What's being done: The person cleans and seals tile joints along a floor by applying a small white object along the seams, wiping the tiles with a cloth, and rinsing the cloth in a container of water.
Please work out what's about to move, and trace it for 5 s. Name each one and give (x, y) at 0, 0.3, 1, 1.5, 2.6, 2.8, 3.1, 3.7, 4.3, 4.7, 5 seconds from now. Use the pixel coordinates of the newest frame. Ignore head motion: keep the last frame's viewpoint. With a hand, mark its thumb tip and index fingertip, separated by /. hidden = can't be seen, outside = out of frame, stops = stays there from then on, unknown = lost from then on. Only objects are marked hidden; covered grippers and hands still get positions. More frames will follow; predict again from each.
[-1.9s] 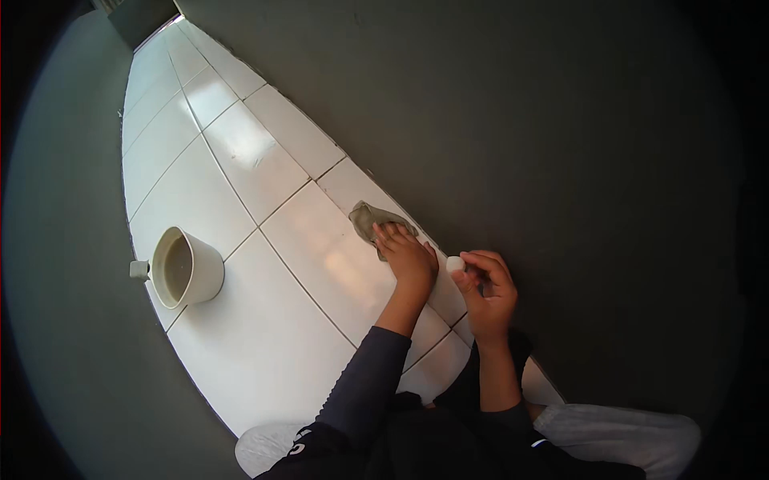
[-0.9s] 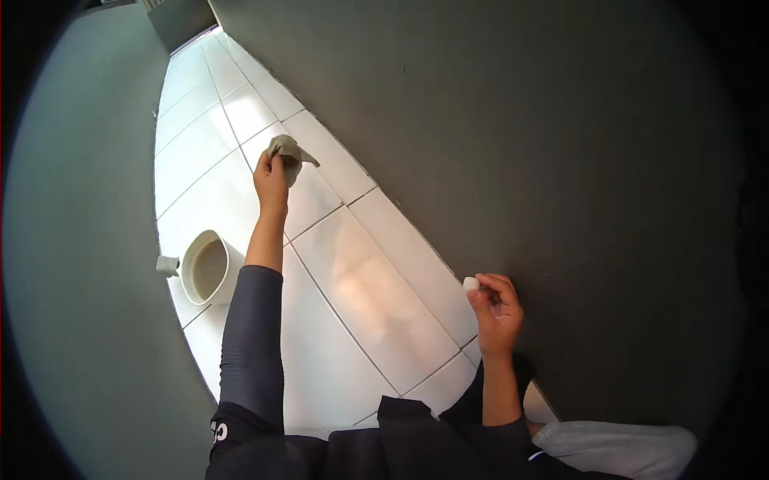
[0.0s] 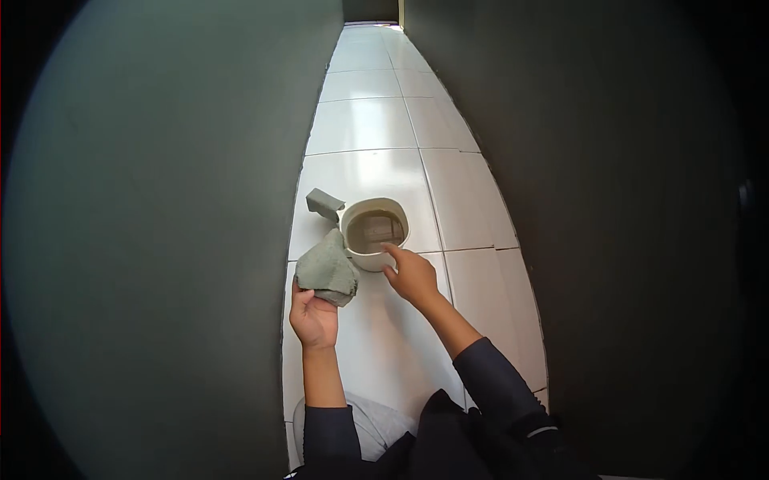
grey-green wiping cloth: (327, 270) (323, 264) (362, 277) (394, 340) (405, 337) (408, 340) (408, 331) (420, 338) (420, 339) (406, 340) (413, 354)
cream water dipper with cloth-covered handle: (375, 233) (377, 235) (396, 305) (405, 356) stops
left hand: (307, 291)/(308, 259) (308, 286)/(305, 252) (353, 291)/(352, 266) (389, 355)/(395, 341) (404, 362)/(408, 344) (397, 359)/(401, 348) (398, 348)/(403, 342) (406, 331)/(412, 321) (406, 335)/(411, 327) (397, 341)/(400, 333) (404, 355)/(410, 336)
right hand: (385, 267)/(385, 244) (386, 259)/(389, 261) (402, 343)/(404, 342) (414, 399)/(414, 397) (419, 366)/(419, 361) (416, 364)/(414, 362) (416, 358)/(415, 345) (409, 374)/(411, 375) (407, 365)/(411, 357) (412, 355)/(418, 347) (423, 351)/(424, 347)

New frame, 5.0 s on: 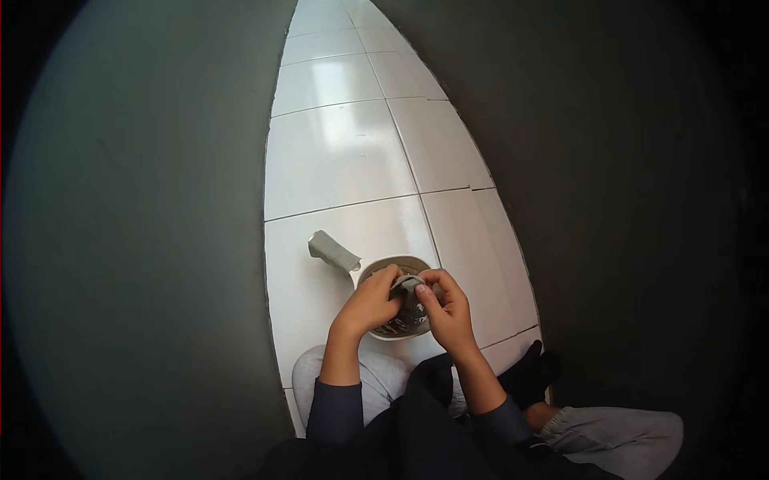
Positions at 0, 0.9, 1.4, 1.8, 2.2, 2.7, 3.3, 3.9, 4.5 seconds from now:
left hand: (398, 297)/(401, 278) (413, 290)/(405, 277) (396, 288)/(402, 277) (407, 276)/(398, 270) (409, 282)/(407, 273) (416, 279)/(408, 285) (407, 269)/(410, 258) (412, 268)/(406, 277) (410, 262)/(404, 279)
right hand: (418, 288)/(417, 284) (405, 326)/(403, 316) (412, 316)/(409, 317) (415, 318)/(410, 312) (410, 319)/(406, 311) (411, 322)/(409, 316) stops

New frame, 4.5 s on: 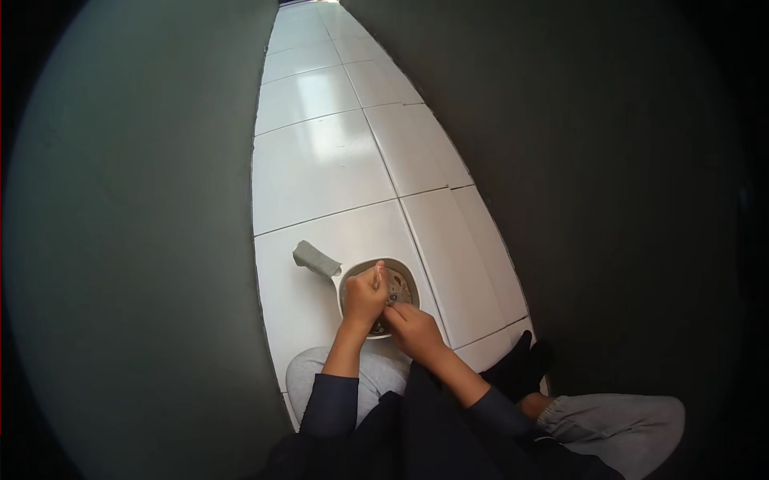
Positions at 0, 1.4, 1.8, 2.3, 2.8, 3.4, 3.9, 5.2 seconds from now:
grey-green wiping cloth: (377, 283) (393, 284) (456, 211) (409, 220) (364, 229) (336, 217) (494, 322) (450, 357)
left hand: (384, 263)/(381, 280) (385, 289)/(382, 271) (306, 312)/(308, 299) (297, 371)/(288, 360) (300, 388)/(295, 373) (307, 387)/(300, 376) (311, 390)/(301, 378) (444, 366)/(446, 346)
right hand: (392, 321)/(390, 316) (404, 299)/(410, 281) (466, 235)/(467, 209) (415, 238)/(413, 218) (371, 243)/(369, 227) (347, 231)/(342, 214) (492, 336)/(496, 317) (464, 370)/(468, 355)

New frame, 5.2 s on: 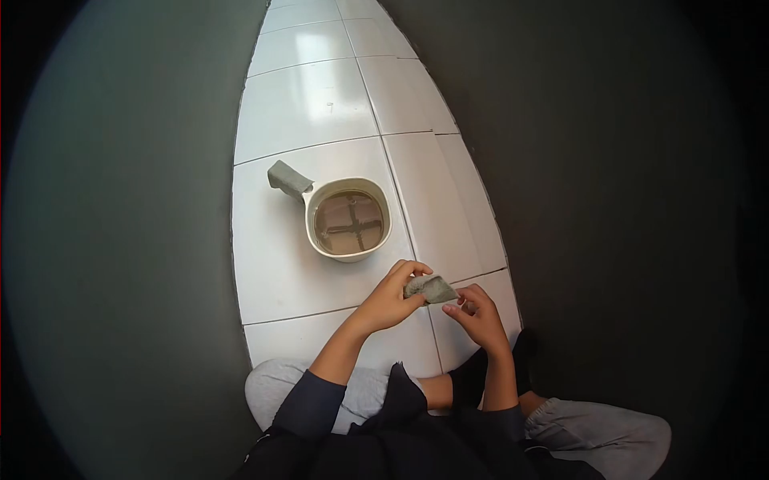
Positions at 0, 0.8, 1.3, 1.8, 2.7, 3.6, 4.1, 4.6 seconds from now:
grey-green wiping cloth: (431, 289) (452, 299) (461, 333) (449, 293) (447, 281) (245, 265) (282, 264) (272, 299)
small white piece: hidden hidden hidden hidden hidden (384, 318) (352, 299) (346, 301)
left hand: (425, 297)/(428, 275) (426, 283)/(429, 273) (444, 341)/(467, 323) (434, 293)/(439, 284) (433, 297)/(432, 265) (226, 261)/(218, 243) (259, 248)/(259, 232) (262, 278)/(269, 267)
right hand: (446, 307)/(450, 291) (489, 305)/(494, 304) (507, 287)/(509, 293) (473, 286)/(470, 286) (475, 290)/(474, 278) (381, 325)/(389, 312) (356, 306)/(356, 299) (354, 305)/(349, 298)

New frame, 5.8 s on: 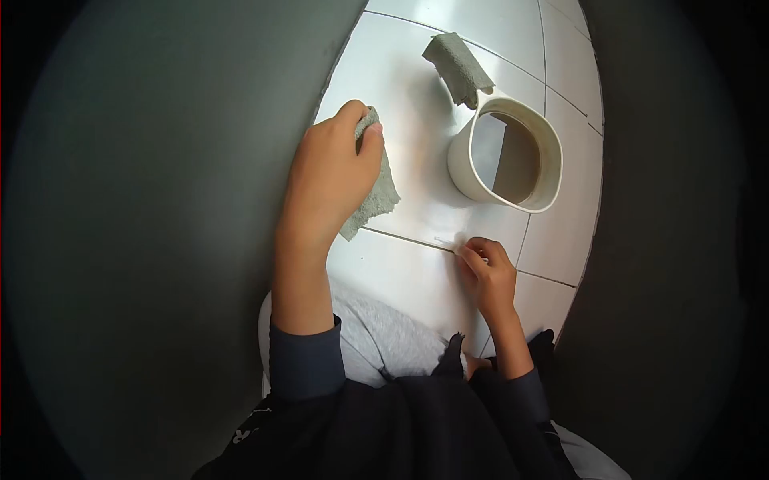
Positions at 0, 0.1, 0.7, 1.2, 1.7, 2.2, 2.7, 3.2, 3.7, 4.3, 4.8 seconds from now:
grey-green wiping cloth: (376, 186) (378, 179) (383, 150) (376, 141) (364, 141) (346, 133) (335, 114) (345, 118) (334, 119) (344, 118) (347, 115)
small white piece: (459, 245) (434, 235) (367, 223) (360, 220) (351, 217) (344, 213) (343, 203) hidden hidden (321, 203) (325, 204)
left hand: (373, 136)/(365, 131) (380, 124)/(363, 120) (371, 131)/(362, 113) (361, 126)/(345, 103) (341, 120)/(332, 96) (320, 127)/(300, 87) (312, 116)/(293, 82) (320, 115)/(300, 79) (317, 117)/(295, 80) (324, 116)/(304, 80) (324, 114)/(303, 78)
right hand: (466, 259)/(464, 250) (440, 256)/(436, 248) (375, 238)/(369, 226) (369, 235)/(365, 227) (361, 232)/(355, 223) (354, 228)/(348, 219) (351, 209)/(349, 203) (334, 205)/(332, 194) (311, 179)/(309, 175) (328, 209)/(328, 201) (328, 210)/(326, 200)

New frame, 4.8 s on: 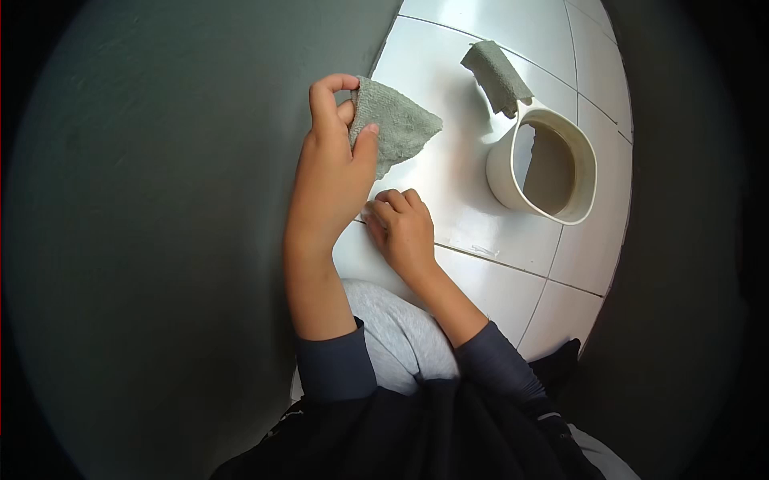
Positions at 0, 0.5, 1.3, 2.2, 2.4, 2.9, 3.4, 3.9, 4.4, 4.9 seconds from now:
grey-green wiping cloth: (395, 125) (414, 126) (603, 287) (541, 279) (493, 256) (383, 205) (358, 196) (480, 258) (518, 262) (547, 265)
small white piece: (367, 210) (426, 234) (677, 349) (664, 329) (664, 331) (641, 327) (643, 320) (648, 313) (653, 318) (633, 323)
left hand: (373, 123)/(351, 86) (392, 134)/(393, 89) (585, 306)/(607, 287) (543, 313)/(553, 279) (505, 291)/(508, 250) (411, 241)/(398, 189) (387, 231)/(364, 179) (459, 301)/(492, 267) unknown
right hand: (369, 216)/(368, 206) (426, 241)/(431, 232) (678, 353)/(677, 348) (664, 334)/(664, 330) (665, 334)/(666, 330) (638, 332)/(643, 323) (642, 323)/(646, 316) (649, 316)/(649, 311) (653, 321)/(653, 317) (633, 326)/(637, 324)

